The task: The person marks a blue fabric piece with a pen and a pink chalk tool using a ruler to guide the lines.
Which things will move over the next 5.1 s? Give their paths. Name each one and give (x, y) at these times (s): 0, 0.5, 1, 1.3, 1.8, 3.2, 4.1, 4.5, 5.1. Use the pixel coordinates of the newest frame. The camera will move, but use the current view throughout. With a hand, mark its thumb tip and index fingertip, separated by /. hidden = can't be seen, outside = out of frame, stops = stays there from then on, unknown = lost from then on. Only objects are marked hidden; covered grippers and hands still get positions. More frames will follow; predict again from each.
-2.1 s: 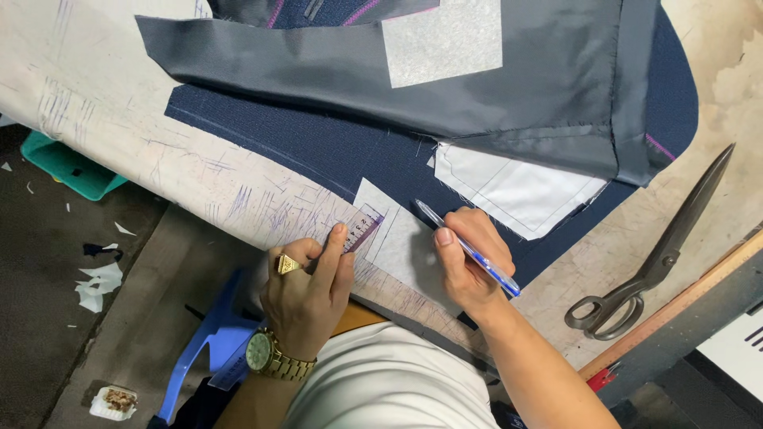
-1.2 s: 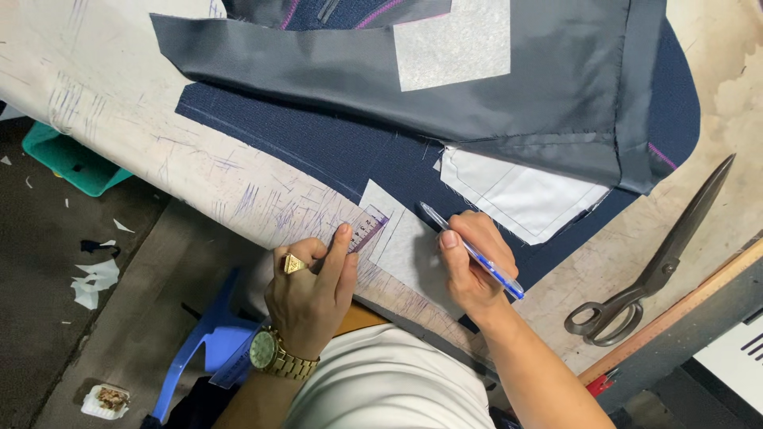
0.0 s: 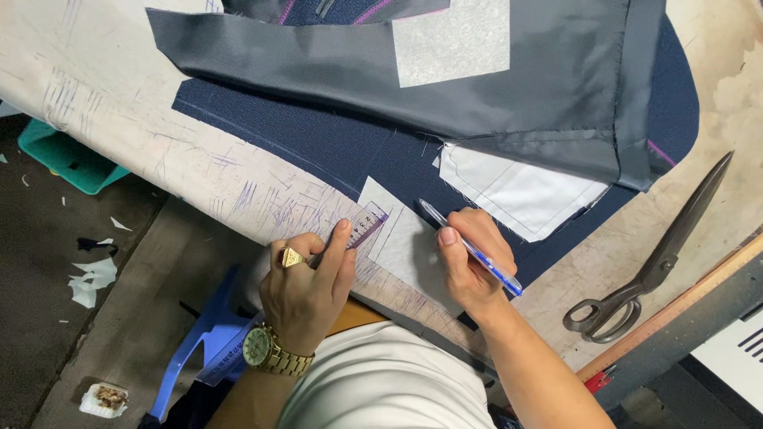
blue ballpoint pen: (471, 247) (470, 246) (471, 246) (449, 246) (441, 234) (455, 224) (442, 228) (423, 224) (441, 220)
long clear plastic ruler: (364, 229) (363, 228) (363, 228) (363, 228) (364, 228) (344, 220) stops
left hand: (350, 247)/(346, 223) (350, 246)/(345, 224) (348, 249)/(346, 222) (348, 249)/(348, 221) (348, 249)/(347, 221) (337, 240)/(330, 212) stops
right hand: (447, 232)/(447, 221) (447, 231)/(445, 225) (447, 228)/(443, 219) (418, 229)/(410, 233) (408, 217)/(398, 224) (424, 206)/(416, 218) (410, 210)/(402, 217) (389, 206)/(380, 213) (407, 201)/(397, 215)

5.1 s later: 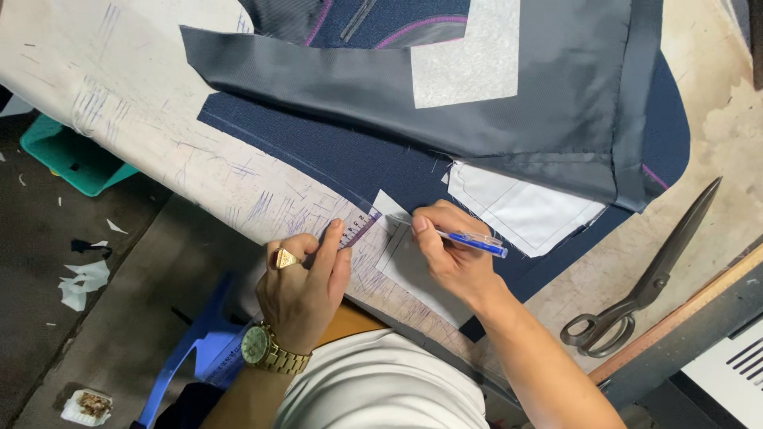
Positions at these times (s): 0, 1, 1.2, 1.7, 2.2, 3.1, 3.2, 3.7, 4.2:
blue ballpoint pen: (448, 235) (449, 235) (449, 236) (448, 236) (448, 235) (426, 231) (423, 234) (462, 245) (522, 338)
long clear plastic ruler: (354, 229) (347, 226) (347, 226) (347, 227) (347, 226) (346, 227) (346, 227) (300, 219) (312, 184)
left hand: (345, 247)/(339, 221) (339, 245)/(333, 217) (337, 243)/(334, 217) (337, 243)/(332, 217) (337, 244)/(333, 217) (338, 244)/(332, 216) (337, 245)/(331, 218) (298, 240)/(284, 211) (299, 211)/(293, 223)
right hand: (417, 215)/(407, 228) (416, 217)/(409, 227) (416, 216)/(408, 223) (417, 217)/(409, 224) (415, 216)/(408, 225) (395, 211)/(387, 220) (391, 214)/(384, 221) (426, 227)/(419, 232) (520, 310)/(497, 306)

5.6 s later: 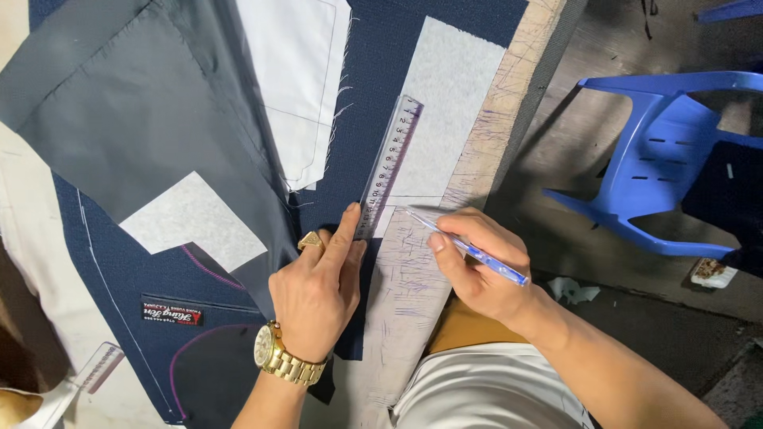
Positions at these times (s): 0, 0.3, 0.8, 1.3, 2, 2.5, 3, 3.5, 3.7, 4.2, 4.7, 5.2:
blue ballpoint pen: (467, 247) (456, 243) (440, 245) (443, 243) (422, 254) (427, 252) (435, 249) (436, 250) (439, 249) (426, 255) (421, 270) (431, 264)
long clear plastic ruler: (379, 191) (382, 190) (382, 188) (382, 189) (380, 188) (380, 188) (378, 189) (375, 196) (376, 197) (376, 195) (377, 196) (371, 213)
left hand: (358, 241)/(351, 204) (357, 239)/(353, 203) (358, 240)/(352, 202) (357, 239)/(352, 202) (356, 238)/(352, 201) (357, 238)/(353, 201) (358, 241)/(353, 203) (356, 249)/(351, 212) (355, 249)/(350, 213) (356, 247)/(350, 212) (355, 247)/(350, 212) (352, 259)/(345, 225)
right hand: (439, 239)/(441, 227) (431, 236)/(432, 222) (415, 236)/(414, 224) (418, 234)/(418, 222) (399, 239)/(402, 231) (400, 237)/(399, 228) (411, 234)/(409, 226) (412, 235)/(410, 224) (415, 235)/(414, 226) (403, 239)/(402, 230) (397, 251)/(395, 243) (409, 248)/(406, 240)

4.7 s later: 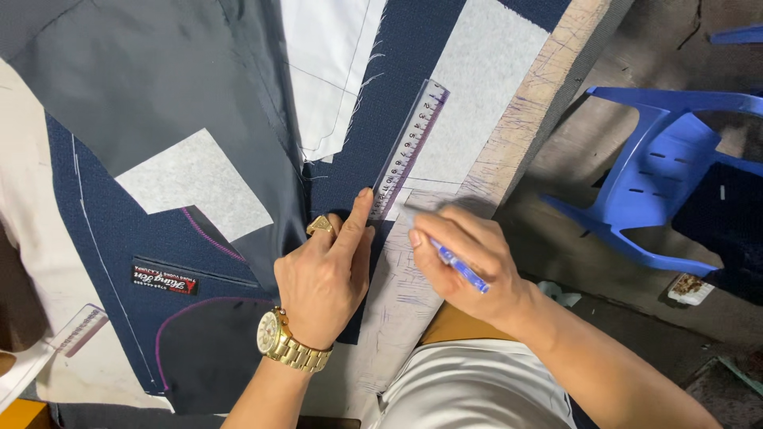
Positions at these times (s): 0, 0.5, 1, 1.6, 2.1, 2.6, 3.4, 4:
blue ballpoint pen: (446, 254) (455, 248) (450, 242) (430, 262) (448, 249) (500, 240) outside outside
long clear plastic ruler: (395, 176) (386, 193) (385, 193) (384, 191) (378, 205) (342, 224) (371, 315) (374, 349)
left hand: (366, 228)/(365, 190) (361, 240)/(359, 204) (360, 241)/(358, 204) (359, 241)/(366, 204) (357, 251)/(352, 216) (338, 276)/(321, 248) (387, 347)/(372, 335) (396, 372)/(383, 363)
right hand: (415, 234)/(414, 225) (427, 232)/(423, 224) (424, 225)/(421, 220) (405, 244)/(395, 243) (421, 235)/(417, 231) (463, 233)/(454, 238) outside (276, 98)/(270, 84)

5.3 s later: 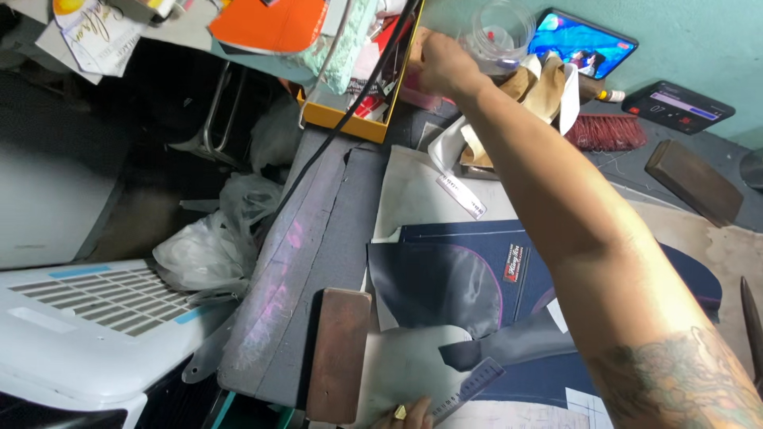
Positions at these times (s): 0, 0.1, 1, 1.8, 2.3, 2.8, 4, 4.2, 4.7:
long clear plastic ruler: (461, 398) (460, 397) (448, 386) outside outside outside outside outside outside
pink tailor's chalk: hidden hidden (450, 110) outside outside outside outside (626, 411) (619, 381)
right hand: (430, 82)/(429, 77) (436, 83)/(436, 77) (442, 120)/(435, 112) outside outside outside outside/(596, 425) (635, 419)/(616, 409) (625, 385)/(611, 382)

